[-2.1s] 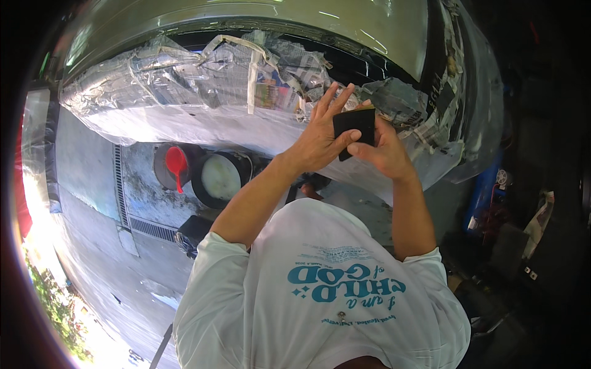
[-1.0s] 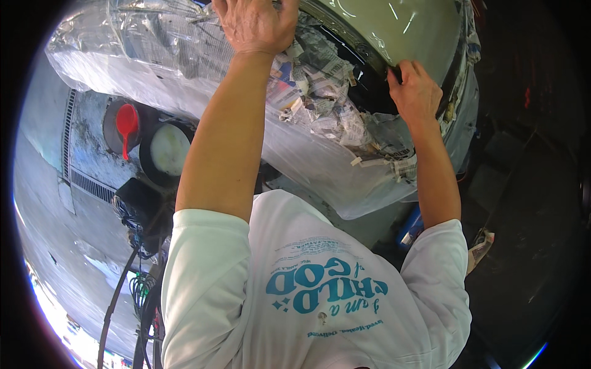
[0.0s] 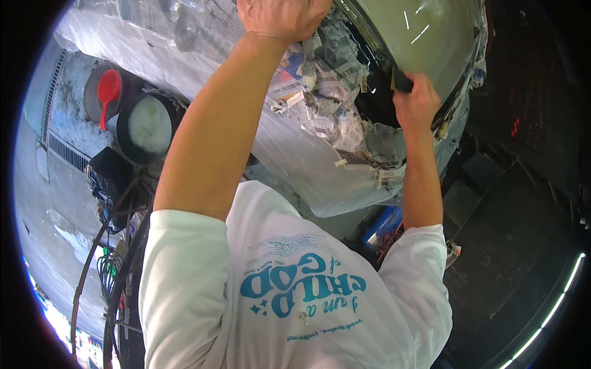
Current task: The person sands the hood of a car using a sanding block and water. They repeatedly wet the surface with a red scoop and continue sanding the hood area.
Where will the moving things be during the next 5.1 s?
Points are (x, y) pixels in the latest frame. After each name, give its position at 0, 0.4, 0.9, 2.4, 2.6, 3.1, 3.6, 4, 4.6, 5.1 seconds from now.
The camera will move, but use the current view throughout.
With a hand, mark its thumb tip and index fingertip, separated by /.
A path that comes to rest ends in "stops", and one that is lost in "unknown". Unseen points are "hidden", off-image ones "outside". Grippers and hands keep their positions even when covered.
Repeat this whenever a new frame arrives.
black sanding block with yellow edge: (402, 80) (400, 79) (434, 89) (407, 79) (430, 75) (404, 83) (400, 81) (400, 72) (402, 79) (401, 78)
right hand: (401, 88)/(406, 80) (398, 85)/(406, 78) (418, 85)/(428, 83) (409, 81)/(415, 74) (417, 72)/(426, 70) (412, 90)/(410, 80) (401, 84)/(404, 77) (399, 79)/(404, 72) stops

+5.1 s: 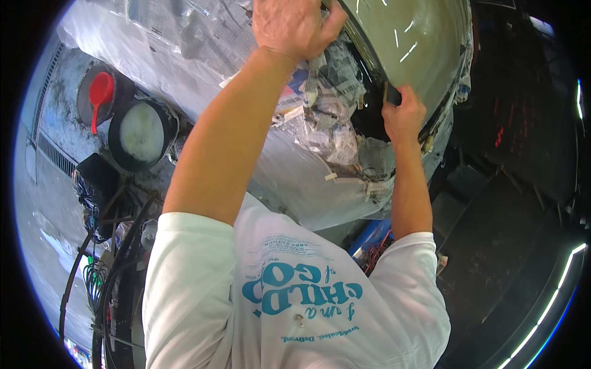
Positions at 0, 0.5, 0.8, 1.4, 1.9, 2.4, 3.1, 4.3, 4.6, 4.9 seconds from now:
black sanding block with yellow edge: (392, 94) (392, 93) (405, 99) (397, 94) (410, 102) (392, 84) (389, 82) (391, 88) (397, 86) (388, 81)
right hand: (388, 92)/(394, 86) (390, 93)/(397, 88) (397, 91)/(405, 89) (388, 92)/(398, 89) (397, 97)/(405, 97) (385, 78)/(393, 79) (389, 83)/(389, 68) (392, 90)/(397, 82) (390, 83)/(397, 77) (392, 88)/(391, 74)

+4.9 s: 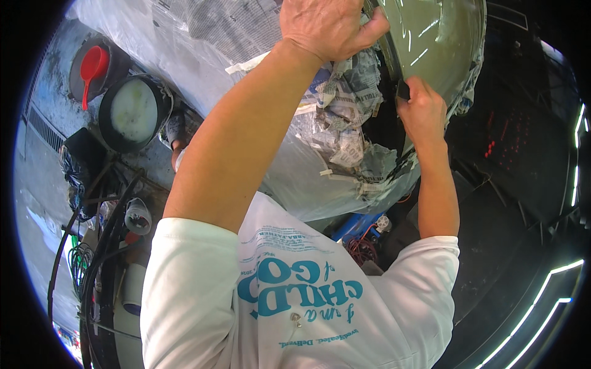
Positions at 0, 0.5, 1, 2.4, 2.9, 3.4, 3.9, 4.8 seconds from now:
black sanding block with yellow edge: (403, 90) (422, 115) (404, 96) (402, 91) (399, 67) (403, 84) (397, 59) (395, 49)
right hand: (405, 97)/(407, 84) (414, 110)/(418, 105) (404, 97)/(407, 87) (402, 91)/(404, 83) (396, 68)/(404, 66) (397, 72)/(406, 70) (396, 69)/(405, 63) (394, 56)/(401, 56)

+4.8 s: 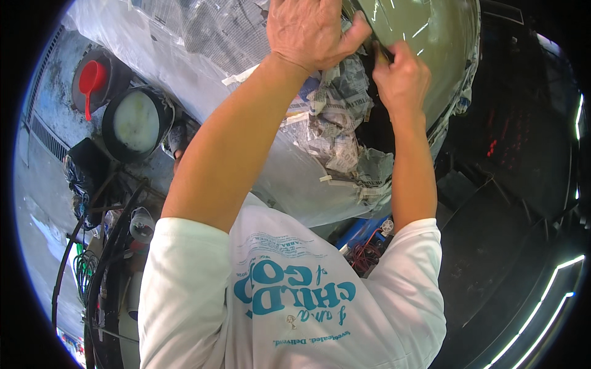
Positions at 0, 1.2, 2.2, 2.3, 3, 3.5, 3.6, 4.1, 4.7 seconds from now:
black sanding block with yellow edge: (383, 53) (377, 47) outside outside outside (366, 14) outside (397, 78) (386, 63)
left hand: (362, 18)/outside (339, 13)/outside (329, 16)/outside (328, 14)/outside (331, 16)/outside (335, 16)/outside (334, 19)/outside (335, 9)/outside (333, 9)/outside
right hand: (382, 61)/(389, 59) (364, 36)/(384, 48) outside outside outside outside/(373, 8) outside (379, 65)/(396, 76) (378, 56)/(394, 67)

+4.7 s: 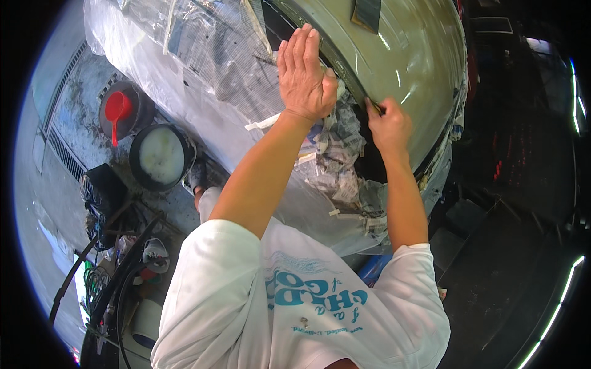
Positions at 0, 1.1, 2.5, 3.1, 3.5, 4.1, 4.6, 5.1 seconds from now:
black sanding block with yellow edge: (375, 107) (364, 96) (389, 129) (378, 122) (349, 18) (309, 271) (265, 285) (271, 279)
left hand: (329, 70)/(312, 31) (336, 70)/(312, 29) (330, 66)/(312, 30) (326, 71)/(313, 31) (321, 71)/(307, 30) (315, 55)/(307, 20) (316, 51)/(305, 21) (298, 361)/(320, 353)
right hand: (368, 102)/(382, 110) (363, 95)/(370, 96) (382, 124)/(389, 128) (373, 116)/(382, 119) (335, 15)/(350, 19) (316, 262)/(319, 263) (264, 281)/(267, 285) (280, 274)/(282, 276)

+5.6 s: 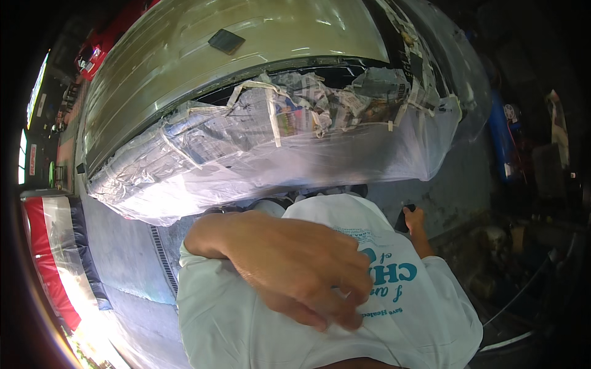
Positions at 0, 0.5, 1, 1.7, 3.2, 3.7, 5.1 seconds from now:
black sanding block with yellow edge: (404, 218) (405, 226) (409, 225) (414, 222) (409, 237) (366, 156) (248, 88)
left hand: (324, 326)/(358, 314) (296, 210)/(291, 207) (290, 209)/(297, 204) (374, 337)/(399, 333) (270, 181)/(266, 168) (366, 169)/(362, 173) (257, 76)/(254, 78)
right hand: (405, 208)/(409, 209) (404, 216)/(409, 217) (409, 214)/(414, 215) (413, 218)/(417, 218) (411, 228)/(417, 228) (364, 148)/(366, 143) (413, 39)/(411, 39)

